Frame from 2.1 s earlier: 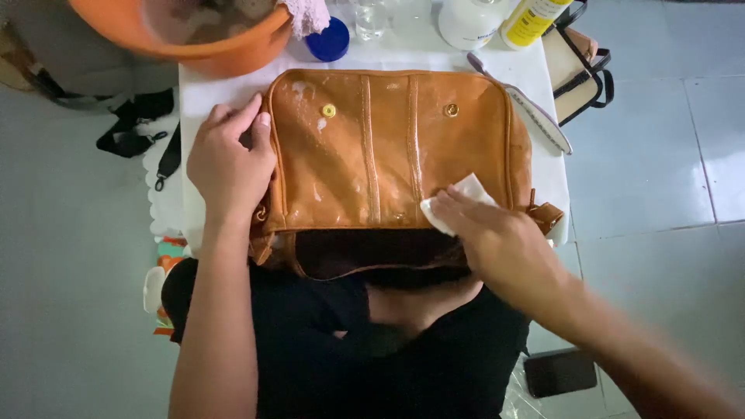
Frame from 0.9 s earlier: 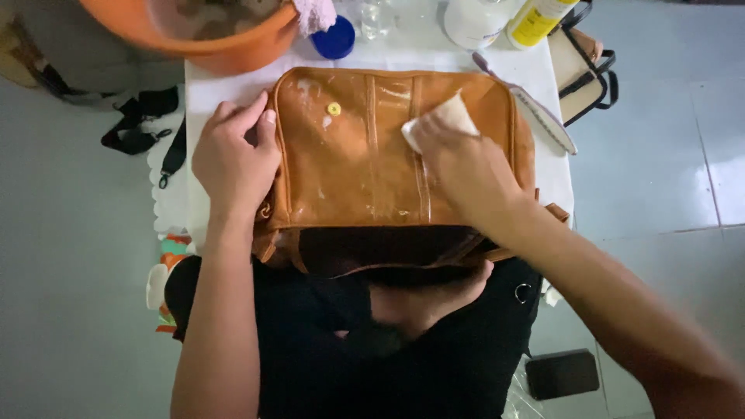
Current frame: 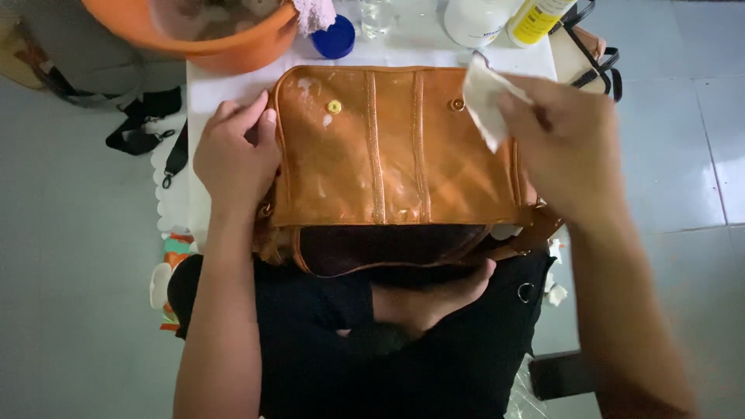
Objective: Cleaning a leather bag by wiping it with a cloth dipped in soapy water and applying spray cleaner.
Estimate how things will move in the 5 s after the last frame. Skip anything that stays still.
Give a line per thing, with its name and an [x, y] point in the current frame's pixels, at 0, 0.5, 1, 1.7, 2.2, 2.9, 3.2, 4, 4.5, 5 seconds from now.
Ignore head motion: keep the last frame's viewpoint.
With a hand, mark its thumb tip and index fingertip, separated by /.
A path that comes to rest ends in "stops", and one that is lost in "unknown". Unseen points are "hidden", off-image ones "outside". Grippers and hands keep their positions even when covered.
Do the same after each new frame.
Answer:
white wiping cloth: [487, 100] [398, 138] [411, 229] [394, 103] [403, 236] [340, 134] [350, 229] [320, 126] [346, 234] [319, 83]
left hand: [268, 117]/[263, 94] [266, 119]/[264, 98] [269, 119]/[267, 100] [270, 119]/[268, 99] [271, 118]/[269, 99] [270, 116]/[269, 97] [273, 116]/[272, 98] [281, 111]/[282, 92] [278, 111]/[279, 90] [272, 110]/[274, 90]
right hand: [512, 105]/[501, 80] [388, 174]/[374, 140] [438, 255]/[406, 241] [398, 126]/[374, 102] [426, 280]/[389, 246] [339, 170]/[317, 146] [361, 263]/[333, 239] [327, 154]/[308, 146] [373, 216]/[357, 222] [317, 82]/[307, 49]

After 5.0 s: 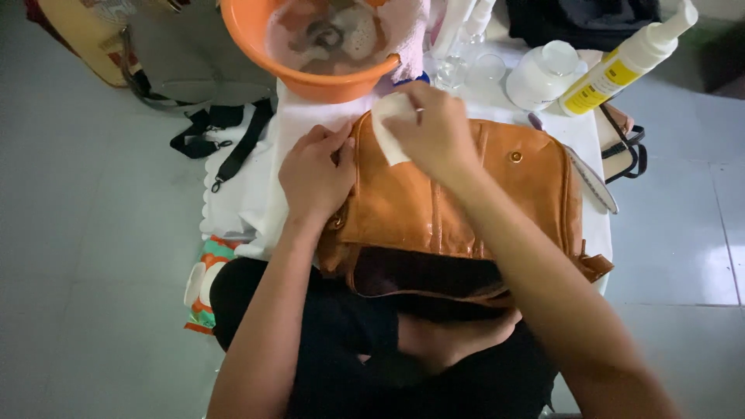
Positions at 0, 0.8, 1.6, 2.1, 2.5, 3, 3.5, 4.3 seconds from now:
white wiping cloth: [393, 126] hidden [512, 122] [427, 108] [419, 147] [417, 257] [369, 222] outside
right hand: [393, 125]/[389, 97] [504, 147]/[503, 147] [516, 156]/[512, 107] [442, 118]/[437, 107] [434, 141]/[433, 154] [432, 254]/[423, 266] [388, 243]/[366, 218] outside

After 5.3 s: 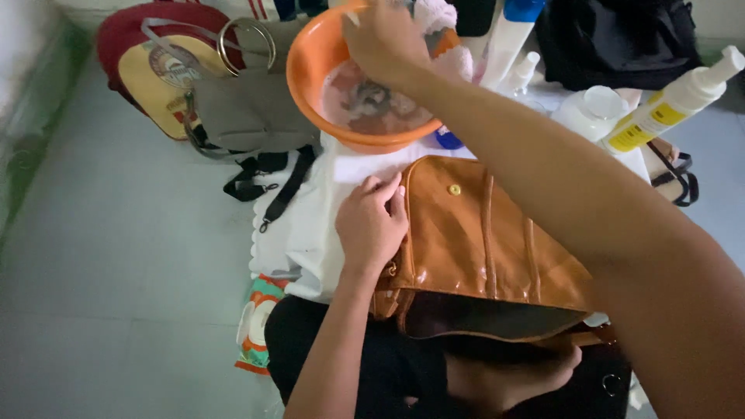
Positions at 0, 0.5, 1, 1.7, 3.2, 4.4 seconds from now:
white wiping cloth: [353, 17] [399, 60] [449, 106] [514, 244] [458, 257] [490, 244]

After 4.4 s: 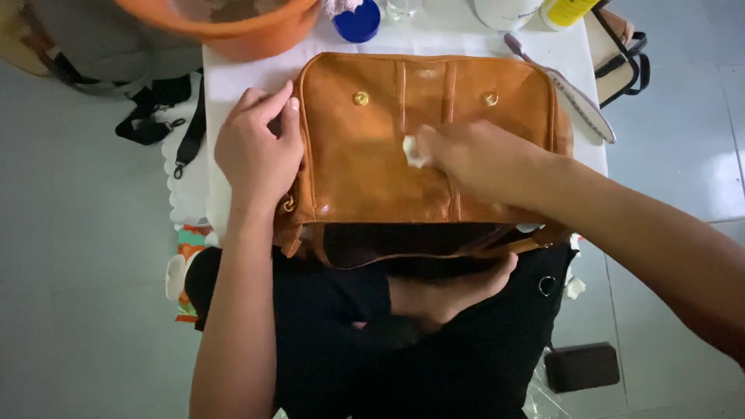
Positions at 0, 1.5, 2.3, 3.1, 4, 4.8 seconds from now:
tan leather bag: [428, 151] [428, 153] [425, 155] [412, 161] [412, 165] [417, 166]
white wiping cloth: [413, 150] [361, 188] [346, 222] [482, 85] [518, 167] [483, 233]
right hand: [425, 156]/[430, 153] [363, 155]/[360, 161] [354, 215]/[366, 238] [508, 95]/[493, 91] [527, 151]/[506, 156] [498, 243]/[501, 246]

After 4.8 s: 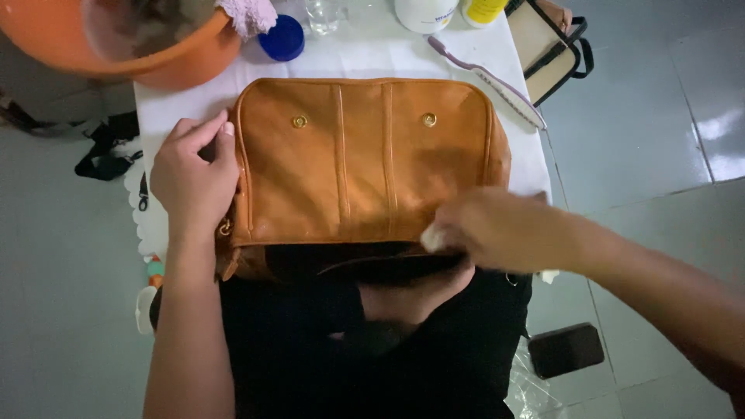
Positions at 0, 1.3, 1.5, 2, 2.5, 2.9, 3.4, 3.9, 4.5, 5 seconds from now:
tan leather bag: [368, 175] [365, 161] stops
white wiping cloth: [434, 237] [565, 205] [551, 182] [449, 135] [346, 201] [328, 191] [266, 228] [253, 328] [385, 351] [457, 237]
left hand: [228, 130]/[227, 115] [221, 125]/[195, 97] [214, 115]/[189, 94] [222, 120]/[198, 102] [220, 117]/[193, 96] [221, 117]/[195, 95] [224, 121]/[198, 99] [213, 121]/[190, 102] [215, 123]/[197, 106] [219, 123]/[199, 107]
right hand: [448, 246]/[453, 249] [590, 207]/[576, 182] [514, 211]/[542, 171] [445, 162]/[451, 159] [359, 208]/[365, 208] [321, 190]/[329, 188] [277, 231]/[281, 228] [279, 333]/[276, 331] [390, 354]/[393, 348] [471, 223]/[468, 219]

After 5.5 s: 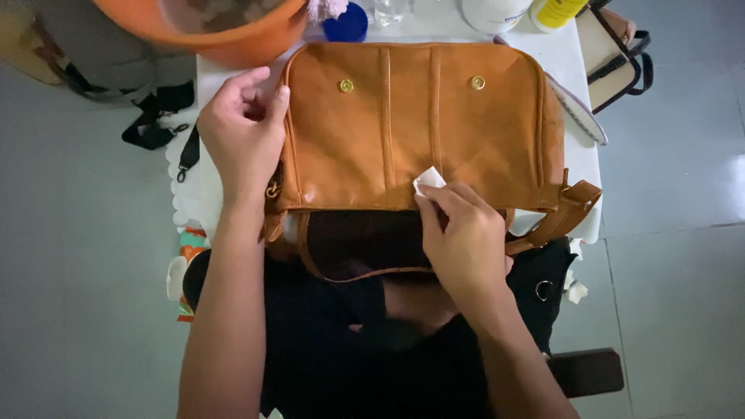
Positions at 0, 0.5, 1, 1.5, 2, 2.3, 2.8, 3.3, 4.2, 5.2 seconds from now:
white wiping cloth: [428, 182] [369, 215] [397, 9] [296, 95] [429, 23] outside [595, 32] [575, 49] [611, 14] [611, 14]
small clear spray bottle: [390, 10] [390, 10] [390, 10] [390, 10] [390, 10] [390, 10] [390, 10] [390, 10] [390, 10] [593, 127]
left hand: [282, 93]/[267, 77] [286, 88]/[265, 67] [286, 81]/[269, 63] [279, 72]/[268, 53] [284, 75]/[276, 62] [279, 79]/[272, 71] [279, 83]/[274, 69] [278, 81]/[272, 66] [285, 80]/[273, 74] [418, 133]/[416, 95]
right hand: [424, 199]/[425, 191] [377, 216]/[375, 224] [396, 34]/[397, 37] [310, 100]/[309, 99] outside outside [604, 25]/[610, 8] [594, 45]/[594, 23] outside [642, 67]/[630, 5]

